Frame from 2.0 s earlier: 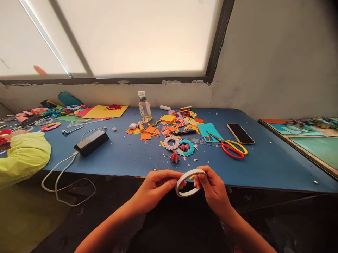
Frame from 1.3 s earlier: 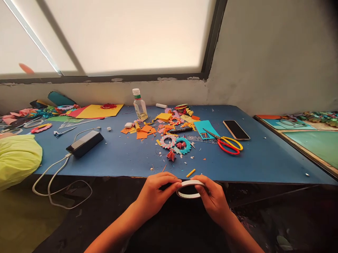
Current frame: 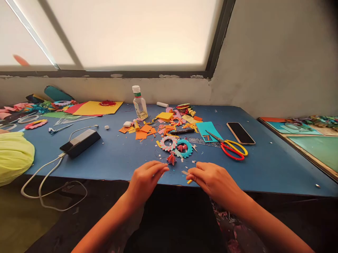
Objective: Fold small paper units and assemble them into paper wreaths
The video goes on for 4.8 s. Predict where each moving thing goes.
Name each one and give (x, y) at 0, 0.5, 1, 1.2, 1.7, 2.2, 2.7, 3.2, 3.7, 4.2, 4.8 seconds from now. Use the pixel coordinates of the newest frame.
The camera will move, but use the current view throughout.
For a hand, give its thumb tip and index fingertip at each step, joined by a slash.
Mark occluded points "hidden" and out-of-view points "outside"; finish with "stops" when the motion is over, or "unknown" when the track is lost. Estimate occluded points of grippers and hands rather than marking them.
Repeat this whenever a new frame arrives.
white tape roll: (186, 174) (189, 151) (200, 156) (203, 160) (199, 155) (203, 147) stops
small orange and pink folded paper star: (172, 159) (172, 159) (173, 155) (178, 149) (183, 155) (184, 156) (189, 160) (192, 162) (190, 152) (189, 150) (189, 149)
left hand: (164, 169)/(168, 166) (170, 156)/(179, 153) (175, 156)/(180, 151) (181, 151)/(184, 144) (189, 157)/(189, 152) (188, 162)/(187, 154) (189, 167)/(191, 159) (193, 165)/(195, 162) (190, 153)/(192, 152) (189, 152)/(191, 149) (188, 152)/(189, 147)
right hand: (188, 177)/(191, 179) (189, 142)/(187, 148) (192, 142)/(187, 143) (190, 147)/(189, 152) (194, 147)/(194, 153) (194, 147)/(194, 149) (192, 152)/(194, 153) (193, 151)/(194, 152) (196, 151)/(198, 152) (195, 149)/(197, 150) (196, 148)/(198, 150)

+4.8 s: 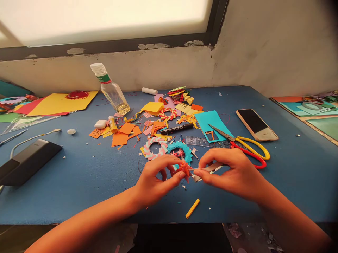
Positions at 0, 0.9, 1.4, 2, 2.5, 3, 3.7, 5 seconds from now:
white tape roll: (208, 171) (206, 170) (204, 168) (204, 177) (196, 177) (194, 177) hidden hidden
left hand: (184, 174)/(185, 165) (182, 174)/(185, 165) (182, 177)/(187, 166) (180, 177)/(185, 168) (180, 175)/(179, 171) (180, 174)/(177, 171) (181, 178)/(179, 175) (182, 177)/(179, 174)
right hand: (196, 171)/(201, 173) (194, 170)/(198, 171) (193, 169)/(197, 166) (195, 175)/(192, 175) (190, 176)/(188, 175) (189, 173)/(185, 173) (189, 173)/(182, 168) (186, 173)/(185, 174)

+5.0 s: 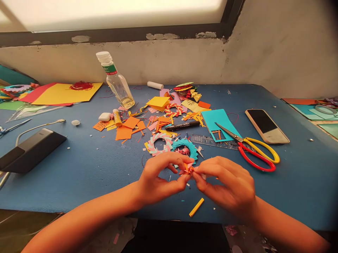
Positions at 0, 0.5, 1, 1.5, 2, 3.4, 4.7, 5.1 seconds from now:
small orange and pink folded paper star: (189, 169) (188, 167) (188, 167) (187, 165) (188, 162) (186, 158) stops
left hand: (190, 176)/(187, 173) (189, 174)/(189, 171) (188, 173)/(191, 167) (189, 176)/(186, 169) (187, 172)/(188, 164) (182, 164)/(181, 165) (185, 167)/(187, 168) (185, 166)/(186, 169)
right hand: (195, 172)/(194, 173) (194, 171)/(194, 168) (193, 167)/(195, 166) (194, 169)/(193, 168) (193, 171)/(192, 169) (195, 166)/(193, 167) (196, 164)/(191, 163) (195, 163)/(191, 164)

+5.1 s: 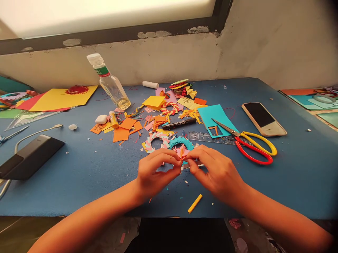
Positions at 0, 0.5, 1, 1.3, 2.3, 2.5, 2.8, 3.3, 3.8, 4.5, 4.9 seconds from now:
white tape roll: (196, 165) (196, 166) (194, 167) (189, 164) (189, 164) (189, 163) (191, 163) (193, 160) (195, 159) (202, 153) (204, 154)
small orange and pink folded paper star: (183, 155) (183, 151) (181, 149) (180, 145) (181, 144) (182, 145) (183, 147) stops
left hand: (181, 164)/(180, 166) (183, 160)/(184, 159) (181, 156)/(183, 157) (181, 151)/(181, 151) stops
right hand: (190, 160)/(187, 161) (189, 158)/(184, 158) (186, 158)/(183, 157) (184, 152)/(181, 150) (183, 148)/(184, 145) (184, 148)/(184, 146) (185, 150)/(185, 147) (186, 149)/(184, 148) (186, 149)/(184, 144) (191, 149)/(188, 150) (189, 153)/(189, 156)

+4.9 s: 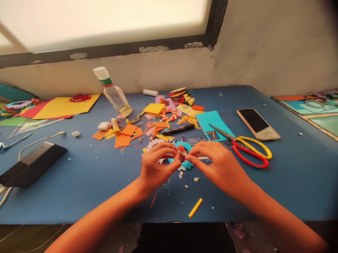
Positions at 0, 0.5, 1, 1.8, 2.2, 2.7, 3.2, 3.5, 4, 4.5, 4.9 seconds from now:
white tape roll: (202, 158) hidden hidden hidden hidden (205, 154) (202, 158) (200, 161) (195, 165) (206, 158) (197, 145)
left hand: (181, 155)/(180, 156) (180, 155)/(181, 158) (180, 155)/(179, 159) (180, 159)/(183, 161) (180, 158)/(182, 160) (181, 158)/(181, 161) (182, 159)/(181, 160) (182, 160)/(183, 160) (176, 154)/(178, 155) (174, 153)/(176, 154) (175, 156)/(177, 158)
right hand: (188, 158)/(188, 161) (187, 162)/(187, 164) (188, 157)/(192, 158) (189, 155)/(195, 162) (189, 154)/(194, 155) (189, 154)/(190, 156) (190, 156)/(189, 154) (189, 158)/(189, 155) (186, 159)/(187, 151) (191, 157)/(191, 158) (194, 151)/(193, 152)

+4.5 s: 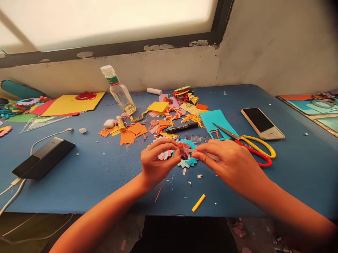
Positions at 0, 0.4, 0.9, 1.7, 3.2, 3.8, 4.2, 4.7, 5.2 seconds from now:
white tape roll: (210, 155) (201, 142) hidden hidden (201, 142) (206, 156) (203, 158) hidden hidden
left hand: (179, 149)/(181, 151) (180, 152)/(182, 154) (183, 154)/(183, 153) (182, 152)/(184, 151) (179, 147)/(180, 147) (187, 155)/(180, 151) (184, 153)/(180, 152) stops
right hand: (195, 153)/(195, 155) (198, 148)/(197, 149) (193, 150)/(192, 150) (189, 154)/(187, 149) (193, 151)/(188, 140) (190, 151)/(190, 153) (188, 153)/(190, 157) (191, 152)/(193, 153) (193, 151)/(193, 152)

